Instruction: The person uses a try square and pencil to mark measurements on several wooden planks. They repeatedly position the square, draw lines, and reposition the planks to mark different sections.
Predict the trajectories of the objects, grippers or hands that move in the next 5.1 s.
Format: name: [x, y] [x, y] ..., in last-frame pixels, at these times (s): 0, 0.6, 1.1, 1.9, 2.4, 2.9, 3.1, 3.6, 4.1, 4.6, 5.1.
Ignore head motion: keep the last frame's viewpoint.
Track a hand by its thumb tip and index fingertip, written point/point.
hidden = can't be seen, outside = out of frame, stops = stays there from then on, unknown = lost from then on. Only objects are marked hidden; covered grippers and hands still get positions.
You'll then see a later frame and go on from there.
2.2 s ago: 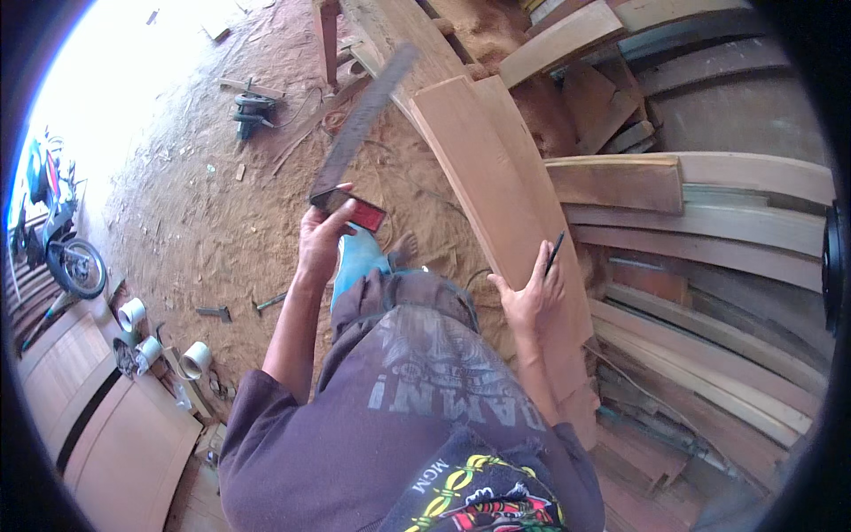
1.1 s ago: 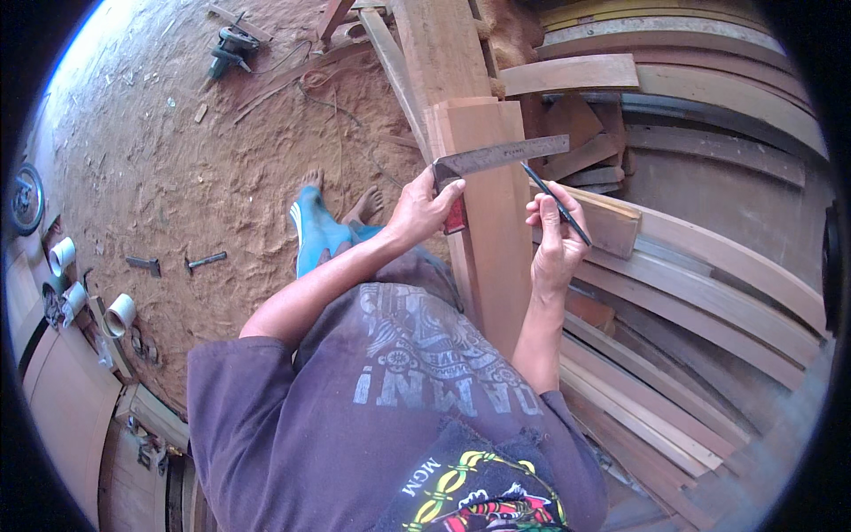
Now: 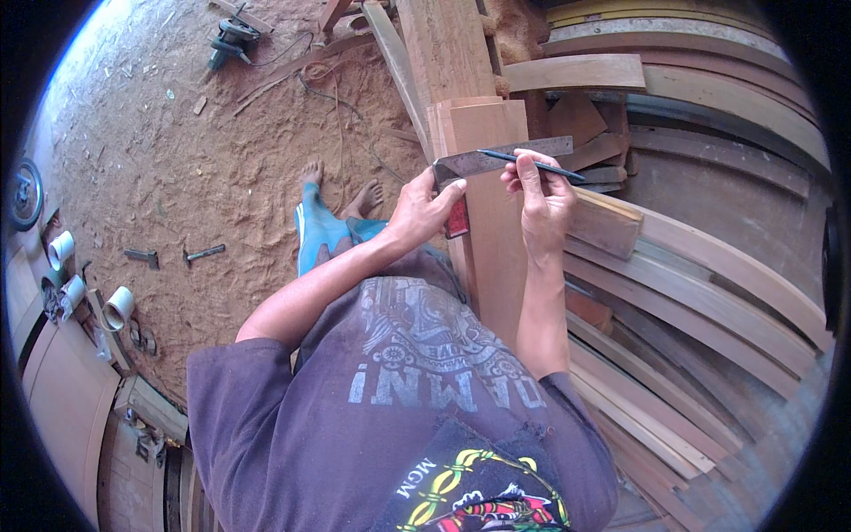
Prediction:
dark pencil: [532, 164] [512, 145] [508, 141] [517, 140] [508, 138] [520, 138] [510, 136] [546, 142] [520, 187] [530, 207] [530, 204]
right hand: [523, 158]/[516, 155] [496, 142]/[491, 145] [496, 137]/[492, 141] [512, 134]/[505, 138] [495, 136]/[490, 141] [511, 132]/[506, 135] [499, 133]/[493, 135] [529, 134]/[534, 136] [522, 174]/[512, 185] [539, 197]/[522, 203] [539, 195]/[521, 201]

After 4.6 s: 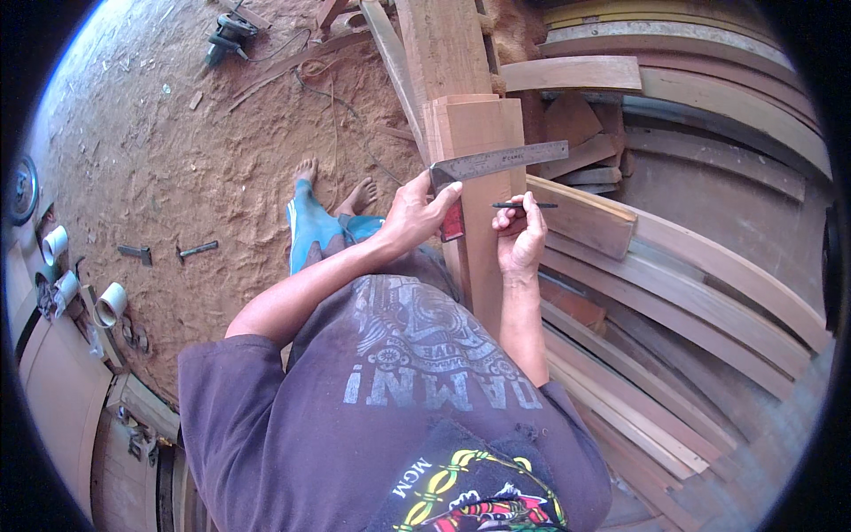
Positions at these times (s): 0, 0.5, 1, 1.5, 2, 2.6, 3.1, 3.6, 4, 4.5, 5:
steel try square with red handle: [475, 165] [475, 164] [475, 164] [474, 163] [472, 165] [467, 166] [471, 164] [475, 163] [442, 171] [484, 211] [470, 354]
dark pencil: [524, 205] [524, 203] [524, 203] [526, 194] [528, 157] [503, 137] [514, 140] [535, 141] [461, 159] [484, 269] [421, 382]
left hand: [456, 186]/[453, 184] [457, 184]/[454, 181] [457, 183]/[453, 180] [458, 186]/[453, 183] [458, 186]/[453, 180] [459, 187]/[454, 178] [459, 187]/[453, 180] [457, 186]/[450, 177] [451, 190]/[447, 183] [459, 248]/[462, 224] [456, 343]/[477, 333]
right hand: [533, 195]/[517, 201] [533, 193]/[516, 199] [531, 193]/[515, 200] [533, 182]/[517, 192] [533, 144]/[517, 154] [491, 129]/[483, 139] [511, 128]/[500, 138] [524, 132]/[517, 140] [454, 156]/[466, 157] [454, 267]/[478, 248] [437, 365]/[435, 360]

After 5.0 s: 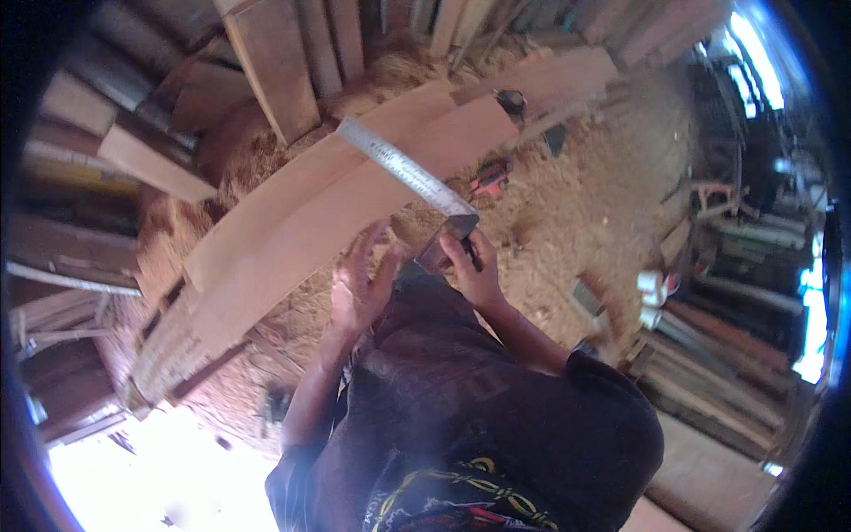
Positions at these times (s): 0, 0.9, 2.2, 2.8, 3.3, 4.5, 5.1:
steel try square with red handle: [428, 189] [468, 124] [467, 117] [467, 120] [465, 120] [445, 134] [448, 132]
dark pencil: [471, 250] [474, 179] [499, 102] [506, 122] [505, 117] [458, 185] [461, 181]
left hand: [393, 250]/[381, 219] [456, 180]/[463, 128] [463, 185]/[471, 135] [465, 189]/[473, 139] [464, 189]/[471, 138] [437, 194]/[450, 142] [436, 189]/[454, 142]
right hand: [445, 238]/[443, 233] [468, 157]/[460, 156] [490, 98]/[483, 97] [499, 122]/[507, 130] [495, 114]/[490, 108] [447, 169]/[438, 165] [452, 165]/[441, 162]

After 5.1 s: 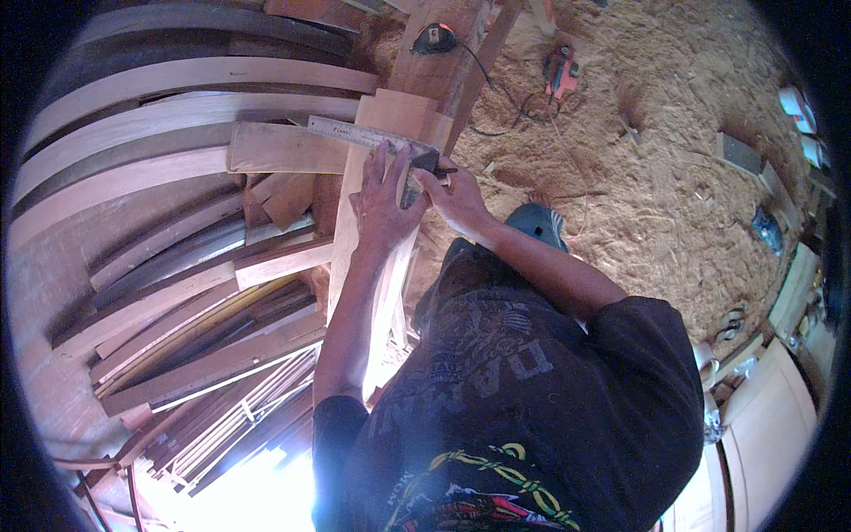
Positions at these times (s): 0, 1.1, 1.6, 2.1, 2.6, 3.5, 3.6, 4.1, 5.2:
dark pencil: [445, 170] [443, 175] [443, 179] [443, 177] [443, 177] [457, 176] [499, 128] [391, 108] [473, 156]
left hand: [428, 195]/[406, 146] [427, 192]/[407, 145] [427, 193]/[407, 146] [427, 192]/[407, 145] [430, 193]/[407, 146] [437, 197]/[411, 151] [442, 202]/[415, 157] [446, 195]/[421, 147] [442, 193]/[414, 146]
right hand: [417, 172]/[416, 169] [418, 172]/[417, 168] [418, 171]/[417, 164] [418, 172]/[416, 168] [419, 174]/[417, 169] [441, 167]/[438, 157] [474, 130]/[470, 119] [377, 122]/[376, 117] [450, 158]/[449, 164]

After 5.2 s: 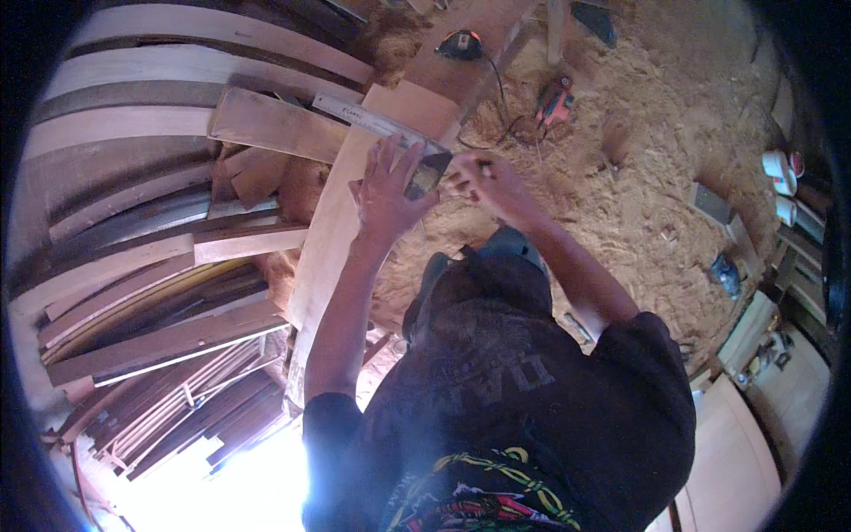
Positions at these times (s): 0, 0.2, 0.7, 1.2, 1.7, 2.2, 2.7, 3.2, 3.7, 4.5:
dark pencil: [476, 165] [445, 186] [443, 183] [444, 181] [444, 180] [445, 183] [502, 143] [403, 102] [378, 91] [446, 183]
left hand: [436, 196]/[418, 144] [427, 199]/[410, 150] [427, 198]/[410, 152] [425, 195]/[412, 149] [425, 196]/[414, 149] [422, 195]/[414, 149] [435, 197]/[419, 152] [440, 197]/[424, 153] [442, 197]/[426, 153] [418, 212]/[388, 157]
right hand: [454, 163]/[450, 169] [417, 181]/[413, 183] [414, 181]/[412, 180] [416, 177]/[414, 175] [417, 176]/[416, 173] [418, 176]/[415, 172] [484, 141]/[476, 135] [384, 113]/[388, 109] [377, 110]/[394, 101] [426, 185]/[422, 186]

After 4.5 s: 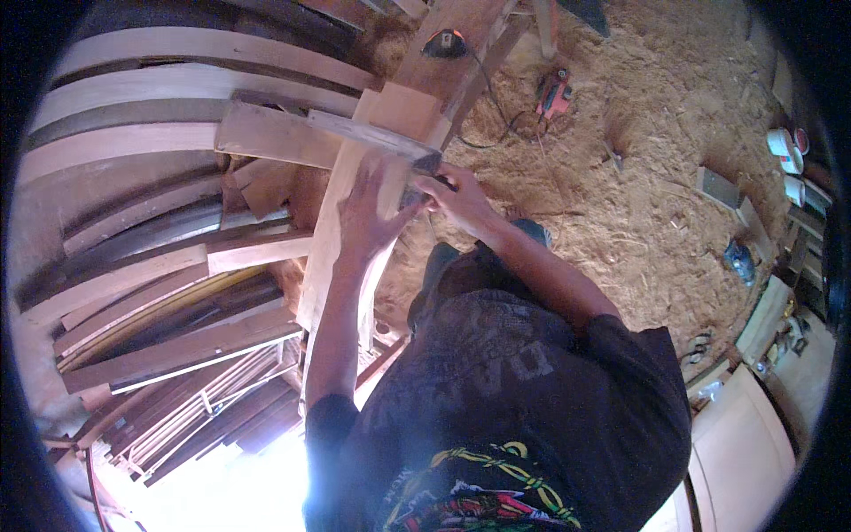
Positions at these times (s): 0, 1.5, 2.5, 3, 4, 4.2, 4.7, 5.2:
steel try square with red handle: [396, 144] [383, 143] [362, 127] stops
dark pencil: [440, 180] [436, 187] [406, 169] stops
left hand: [415, 209]/[383, 158] [365, 248]/[327, 216] [387, 182]/[366, 137] stops
right hand: [419, 182]/[418, 184] [404, 182]/[404, 180] [377, 161]/[375, 156] stops

